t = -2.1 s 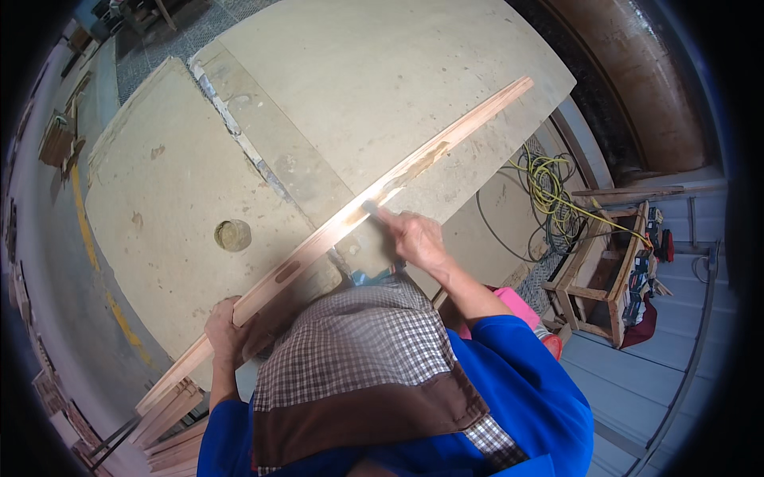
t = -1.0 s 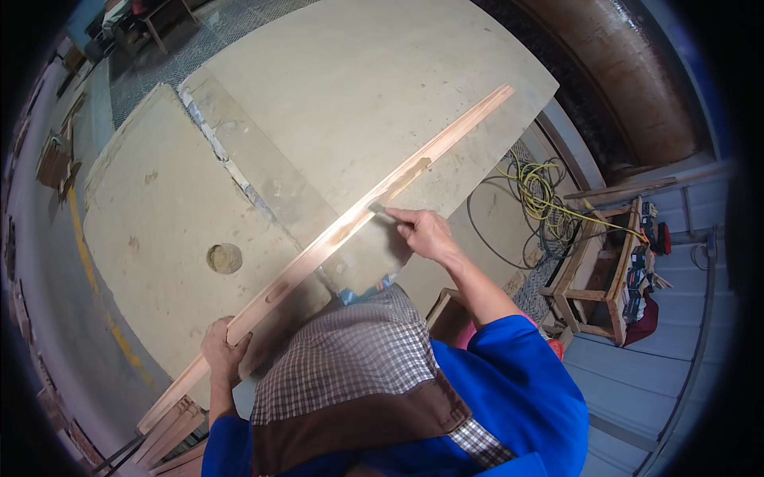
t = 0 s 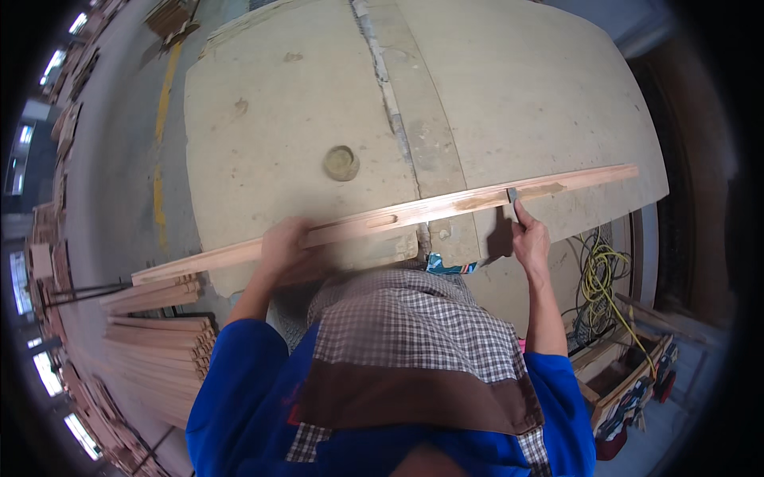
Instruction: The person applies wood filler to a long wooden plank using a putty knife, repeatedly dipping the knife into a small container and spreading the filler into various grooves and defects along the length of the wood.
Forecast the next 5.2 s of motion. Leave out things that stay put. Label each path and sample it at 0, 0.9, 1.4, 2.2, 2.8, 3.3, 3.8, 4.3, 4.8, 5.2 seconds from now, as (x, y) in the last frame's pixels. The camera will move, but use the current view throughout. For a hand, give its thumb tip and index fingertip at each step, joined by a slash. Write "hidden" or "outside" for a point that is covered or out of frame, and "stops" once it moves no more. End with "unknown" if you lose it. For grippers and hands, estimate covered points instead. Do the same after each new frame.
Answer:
long wooden plank: (418, 211) (412, 211) (416, 210) (420, 212) (416, 207) (410, 190) (418, 198) (415, 195) (415, 206) (392, 230)
putty knife with wooden handle: (517, 209) (427, 240) (431, 237) (443, 228) (435, 227) (463, 229) (481, 246) (480, 237) (508, 240) (422, 213)
left hand: (317, 242)/(311, 225) (323, 246)/(316, 226) (321, 247)/(314, 225) (320, 248)/(312, 228) (320, 243)/(312, 228) (307, 237)/(306, 219) (310, 248)/(300, 223) (305, 248)/(297, 226) (318, 246)/(308, 224) (343, 189)/(321, 149)
right hand: (514, 226)/(512, 202) (446, 259)/(425, 231) (451, 254)/(434, 230) (445, 249)/(443, 219) (441, 242)/(440, 220) (464, 249)/(461, 224) (476, 264)/(481, 233) (476, 252)/(479, 228) (508, 230)/(498, 222) (423, 206)/(406, 199)

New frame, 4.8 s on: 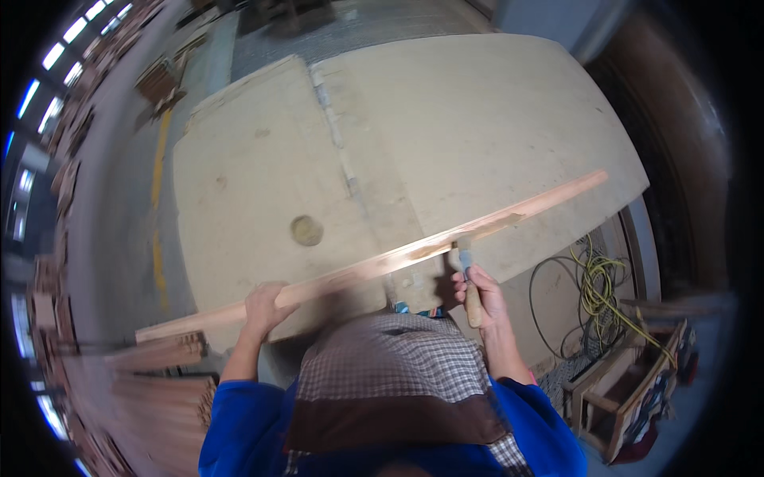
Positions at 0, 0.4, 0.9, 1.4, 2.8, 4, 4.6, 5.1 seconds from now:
long wooden plank: (388, 261) (369, 286) (369, 286) (369, 286) (402, 263) (415, 262) (421, 253) (427, 249)
putty knife with wooden handle: (469, 280) (373, 271) (334, 254) (411, 239) (600, 187) (580, 199) (573, 217) (586, 215)
small round filler container: (307, 230) (303, 237) (314, 235) (379, 213) (435, 181) stops
left hand: (296, 308)/(286, 289) (313, 255)/(289, 221) (325, 249)/(317, 215) (386, 233)/(381, 197) (396, 275)/(394, 250) (406, 269)/(406, 245) stops
right hand: (467, 271)/(458, 265) (372, 265)/(359, 260) (331, 252)/(333, 260) (406, 228)/(400, 237) (603, 197)/(601, 182) (586, 208)/(579, 196) (573, 221)/(565, 209) (586, 210)/(578, 201)

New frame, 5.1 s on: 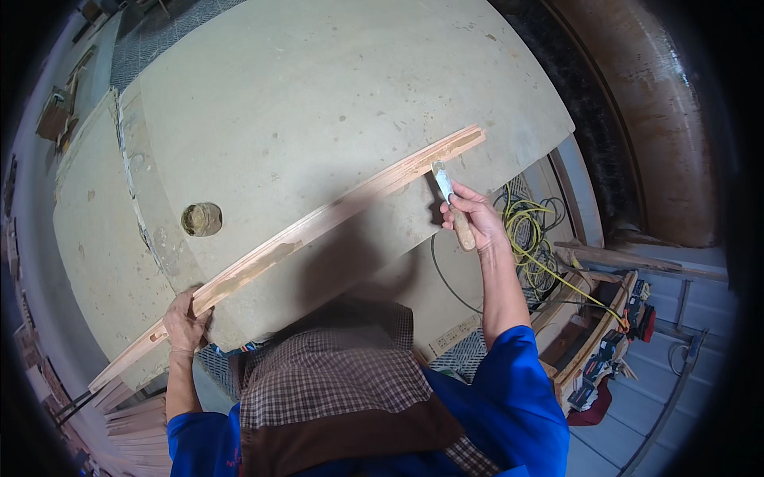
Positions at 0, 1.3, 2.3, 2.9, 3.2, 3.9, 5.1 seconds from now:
putty knife with wooden handle: (452, 203) (388, 207) (357, 242) (363, 225) (338, 252) (275, 258) (379, 245)
small round filler container: (202, 219) (202, 219) (202, 219) (202, 219) (202, 219) (215, 218) (235, 219)
left hand: (209, 311)/(199, 287) (212, 308)/(203, 285) (208, 309)/(198, 285) (211, 310)/(200, 285) (211, 309)/(200, 286) (234, 223)/(214, 201) (252, 233)/(221, 206)
right hand: (449, 197)/(441, 182) (395, 224)/(391, 199) (377, 248)/(358, 226) (381, 239)/(364, 216) (368, 251)/(350, 230) (274, 258)/(259, 246) (379, 248)/(365, 227)

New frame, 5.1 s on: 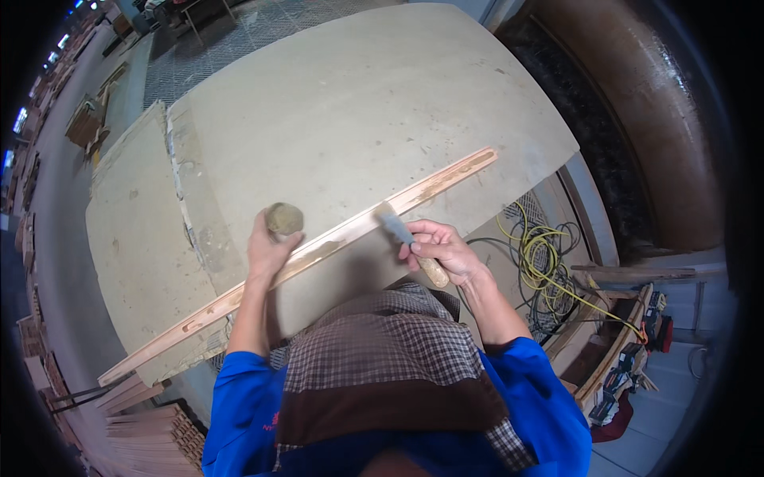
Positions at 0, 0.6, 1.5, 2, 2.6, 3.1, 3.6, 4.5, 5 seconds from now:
putty knife with wooden handle: (412, 243) (419, 217) (428, 198) (503, 172) (495, 172) (499, 170) (483, 180) (412, 223) (510, 166)
left hand: (298, 235)/(270, 211) (292, 280)/(280, 259) (290, 283)/(278, 260) (289, 284)/(277, 261) (288, 286)/(277, 262) (288, 285)/(278, 262) (288, 285)/(278, 262) (290, 282)/(279, 263) (282, 285)/(266, 262)
right hand: (413, 245)/(401, 229) (432, 234)/(421, 217) (436, 220)/(427, 199) (500, 181)/(500, 166) (502, 185)/(495, 171) (503, 182)/(499, 166) (488, 192)/(484, 177) (423, 238)/(407, 221) (516, 177)/(506, 163)

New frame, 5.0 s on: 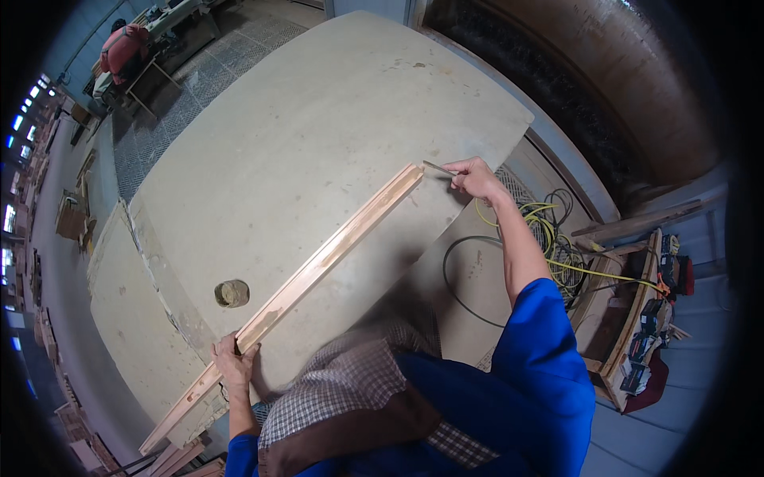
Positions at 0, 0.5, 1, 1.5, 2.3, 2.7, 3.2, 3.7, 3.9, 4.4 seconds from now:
long wooden plank: (265, 320) (263, 316) (251, 342) (219, 374) (223, 378) (243, 376) (241, 377) (246, 375) (250, 379) (254, 390)
putty knife with wooden handle: (445, 171) (448, 173) (425, 261) (336, 326) (306, 376) (314, 368) (296, 343) (278, 342) (282, 353) (302, 363)
left hand: (257, 349)/(236, 333) (255, 346)/(238, 330) (264, 344)/(248, 335) (232, 380)/(208, 366) (203, 400)/(196, 393) (224, 408)/(199, 392) (217, 407)/(207, 394) (221, 411)/(204, 397) (219, 409)/(206, 400) (237, 415)/(215, 409)
right hand: (455, 180)/(441, 168) (463, 176)/(442, 173) (432, 266)/(426, 264) (342, 326)/(334, 317) (306, 372)/(301, 359) (317, 366)/(311, 361) (301, 344)/(291, 324) (283, 346)/(280, 324) (289, 350)/(281, 331) (313, 353)/(303, 348)

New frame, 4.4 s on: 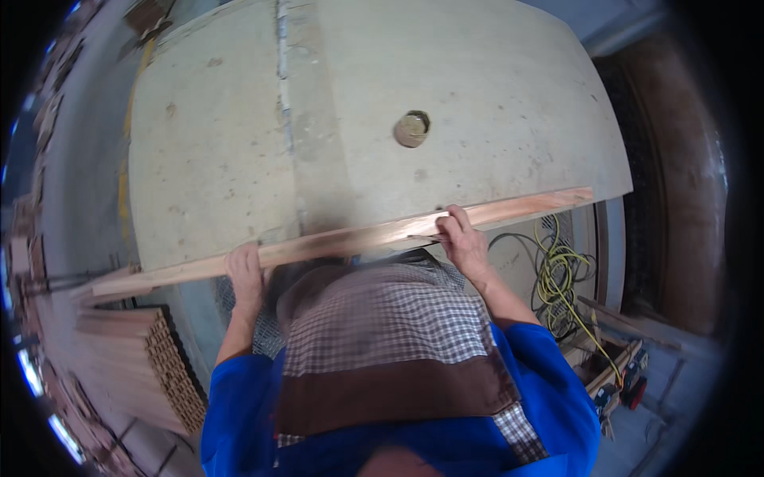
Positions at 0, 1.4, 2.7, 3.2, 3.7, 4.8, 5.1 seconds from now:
long wooden plank: (340, 242) (363, 239) (315, 257) (333, 267) (348, 246) (306, 236) (333, 228)
putty knife with wooden handle: (432, 237) (454, 153) (447, 145) (447, 145) (447, 145) (480, 152) (479, 237)
left hand: (274, 266)/(256, 244) (264, 269)/(248, 255) (266, 273)/(264, 263) (253, 283)/(257, 277) (266, 263)/(264, 257) (305, 236)/(308, 234) (285, 248)/(288, 263)
right hand: (442, 235)/(442, 225) (458, 169)/(457, 143) (473, 242)/(451, 204) (463, 236)/(451, 219) (484, 213)/(468, 191) (475, 159)/(474, 127) (483, 233)/(469, 215)

